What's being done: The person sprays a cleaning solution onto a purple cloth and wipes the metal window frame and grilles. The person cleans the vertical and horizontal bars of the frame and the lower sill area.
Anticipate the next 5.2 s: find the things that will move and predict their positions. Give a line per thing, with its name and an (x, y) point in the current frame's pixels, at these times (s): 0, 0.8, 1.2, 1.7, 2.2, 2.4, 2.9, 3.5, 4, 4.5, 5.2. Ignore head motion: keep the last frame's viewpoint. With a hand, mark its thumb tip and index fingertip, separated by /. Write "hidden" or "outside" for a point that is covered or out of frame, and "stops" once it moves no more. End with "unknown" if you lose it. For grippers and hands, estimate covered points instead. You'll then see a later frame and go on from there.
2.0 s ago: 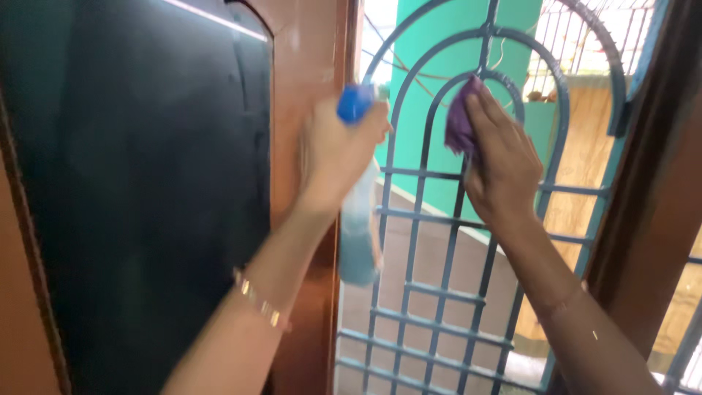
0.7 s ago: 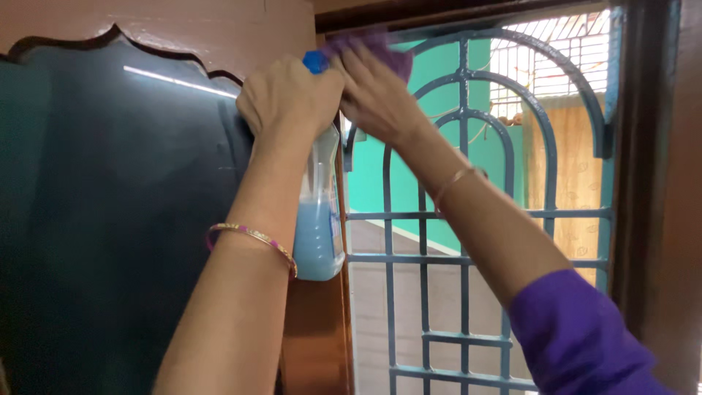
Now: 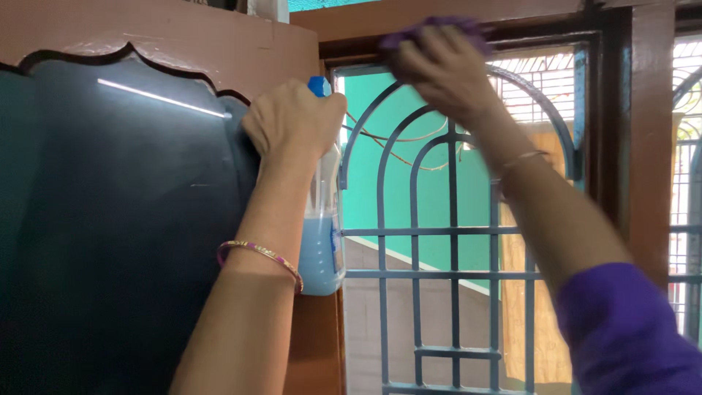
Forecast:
spray bottle with blue nozzle: (321, 197) (319, 223) (316, 221) (362, 233) (475, 279) (473, 283) (471, 285) (472, 286) (482, 277) (474, 283) (542, 206)
purple cloth: (433, 38) (462, 27) (398, 33) (595, 40) (586, 71) (591, 65) (587, 124) (595, 126) (583, 87) (569, 117) (590, 156)
left hand: (327, 102)/(306, 110) (346, 155)/(332, 131) (345, 155)/(328, 120) (391, 152)/(351, 136) (496, 219)/(491, 212) (494, 223)/(493, 216) (488, 231)/(482, 225) (490, 233)/(484, 213) (509, 222)/(503, 161) (506, 227)/(501, 172) (583, 111)/(565, 137)
right hand: (413, 83)/(407, 70) (434, 70)/(433, 40) (388, 84)/(369, 67) (584, 65)/(582, 61) (587, 98)/(582, 57) (576, 95)/(582, 49) (576, 158)/(579, 113) (583, 167)/(578, 122) (560, 107)/(580, 65) (569, 133)/(573, 92) (582, 193)/(573, 172)

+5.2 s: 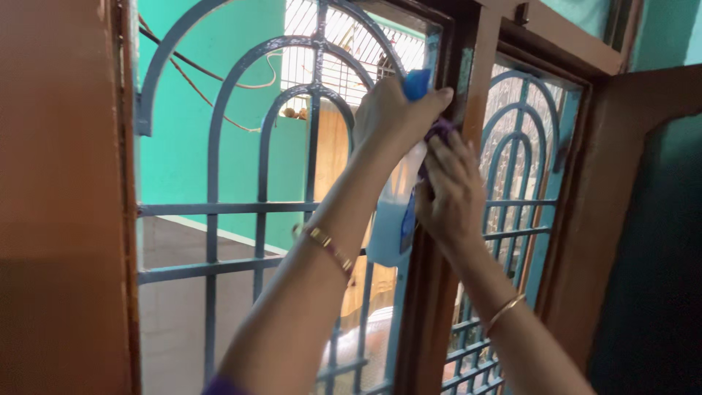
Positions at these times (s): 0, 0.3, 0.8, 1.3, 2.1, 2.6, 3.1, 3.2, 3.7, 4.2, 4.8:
spray bottle with blue nozzle: (399, 182) (421, 139) (403, 172) (368, 191) (367, 259) (367, 279) (376, 270) (378, 269) (395, 286) (412, 276) (409, 286)
purple cloth: (441, 138) (445, 150) (442, 155) (442, 48) (443, 59) (433, 104) (410, 240) (404, 239) (365, 263) (387, 252) (381, 261)
left hand: (449, 94)/(427, 116) (464, 46)/(453, 78) (449, 88)/(434, 114) (405, 104)/(375, 127) (400, 190)/(382, 186) (403, 192)/(372, 217) (422, 182)/(372, 222) (422, 184)/(372, 224) (428, 211)/(409, 181) (435, 192)/(406, 213) (426, 218)/(412, 230)
right hand: (430, 172)/(425, 152) (425, 185)/(426, 162) (430, 191)/(428, 158) (435, 62)/(447, 17) (430, 80)/(439, 39) (426, 132)/(430, 95) (376, 263)/(398, 236) (359, 264)/(391, 240) (388, 283)/(377, 264) (401, 270)/(395, 251) (400, 281)/(393, 270)

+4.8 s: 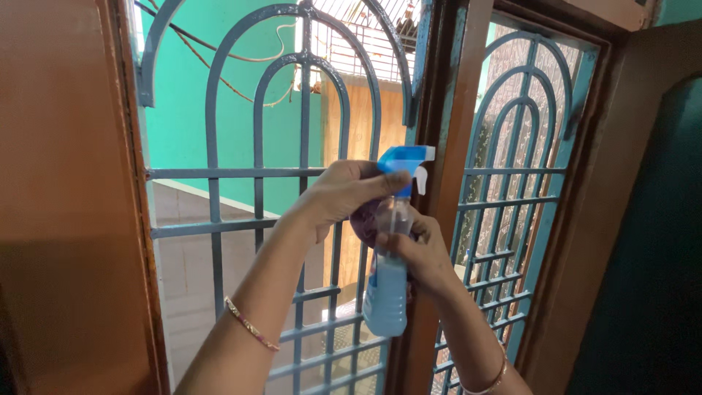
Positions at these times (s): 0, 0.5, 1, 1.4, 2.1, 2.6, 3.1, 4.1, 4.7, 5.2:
spray bottle with blue nozzle: (392, 244) (390, 248) (393, 259) (358, 239) (350, 222) (341, 229) (337, 238) stops
purple cloth: (367, 222) (370, 233) (362, 247) (389, 211) (444, 38) (422, 145) (425, 89) (408, 172) (449, 125) (439, 106)
left hand: (404, 179)/(396, 192) (414, 204)/(406, 203) (421, 211)/(420, 194) (401, 178)/(389, 162) (377, 162)/(366, 145) (363, 168)/(348, 169) (360, 174)/(346, 163) (359, 176)/(345, 177) stops
right hand: (383, 239)/(380, 230) (383, 249)/(379, 236) (388, 260)/(372, 249) (382, 228)/(386, 221) (439, 79)/(427, 50) (412, 191)/(405, 146) (409, 138)/(416, 91) (417, 199)/(407, 170) (421, 152)/(425, 154) (431, 146)/(424, 124)

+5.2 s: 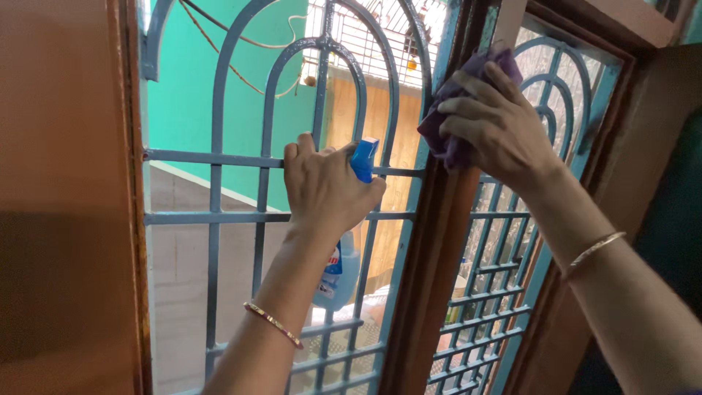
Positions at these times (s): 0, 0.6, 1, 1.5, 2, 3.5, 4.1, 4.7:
spray bottle with blue nozzle: (343, 244) (346, 242) (358, 313) (365, 349) (338, 384) (352, 388) (346, 380) (347, 375)
purple cloth: (463, 108) (461, 133) (431, 248) (453, 154) (423, 295) (417, 319) (414, 307) (421, 285)
left hand: (372, 179)/(359, 173) (373, 181)/(359, 173) (406, 241)/(395, 230) (418, 271)/(401, 278) (376, 306)/(375, 291) (380, 323)/(364, 316) (372, 327)/(359, 319) (369, 331)/(362, 323)
right hand: (450, 149)/(445, 126) (439, 179)/(435, 169) (421, 279)/(414, 270) (445, 180)/(437, 179) (413, 335)/(403, 316) (389, 346)/(396, 322) (384, 328)/(394, 301) (391, 310)/(402, 280)

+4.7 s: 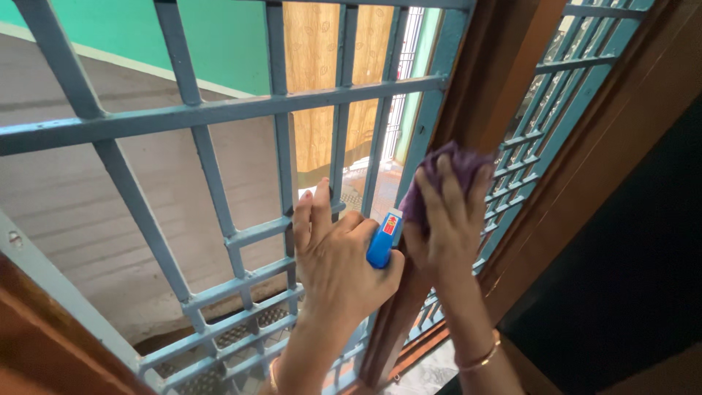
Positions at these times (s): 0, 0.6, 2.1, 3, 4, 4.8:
spray bottle with blue nozzle: (367, 302) (384, 339) (375, 326) (355, 388) (348, 381) (349, 387)
purple cloth: (448, 179) (445, 184) (432, 233) (395, 320) (392, 317) (384, 333)
left hand: (389, 249)/(377, 237) (401, 318)/(388, 308) (387, 312)/(373, 301) (364, 390)/(357, 376) (356, 383)/(361, 363) (365, 389)/(359, 379)
right hand: (407, 212)/(423, 176) (411, 217)/(421, 176) (395, 254)/(401, 231) (383, 340)/(373, 325) (379, 335)/(375, 326) (375, 354)/(367, 340)

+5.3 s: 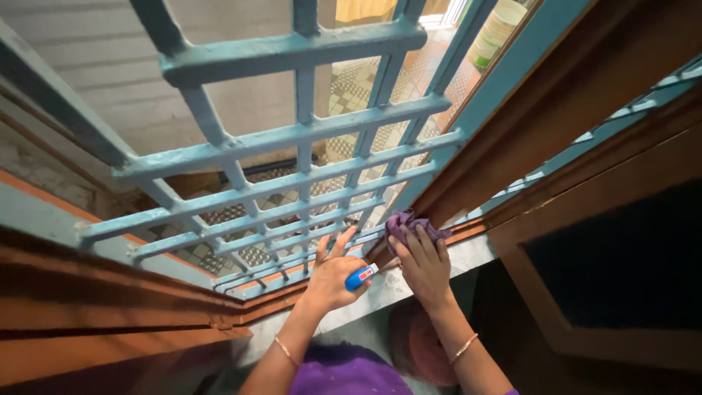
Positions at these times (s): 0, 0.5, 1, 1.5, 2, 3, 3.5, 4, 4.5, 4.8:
spray bottle with blue nozzle: (358, 281) (343, 305) (335, 309) (337, 310) (351, 314) (320, 343) (294, 353) (267, 369) (262, 357) (266, 356)
purple cloth: (412, 232) (380, 254) (370, 264) (369, 264) (374, 283) (370, 289) (366, 290) (363, 287) (324, 289) (328, 288)
left hand: (368, 283)/(367, 273) (362, 298)/(356, 286) (355, 303)/(346, 292) (355, 302)/(345, 295) (373, 299)/(362, 297) (336, 300)/(326, 303) (300, 312)/(294, 323) (272, 330)/(264, 337) (273, 331)/(263, 332) (275, 331)/(269, 334)
right hand: (405, 254)/(397, 240) (386, 277)/(374, 261) (366, 281)/(362, 268) (366, 280)/(360, 267) (371, 303)/(370, 282) (358, 311)/(368, 279) (356, 311)/(365, 280) (364, 304)/(361, 283) (314, 301)/(308, 292) (328, 301)/(321, 293)

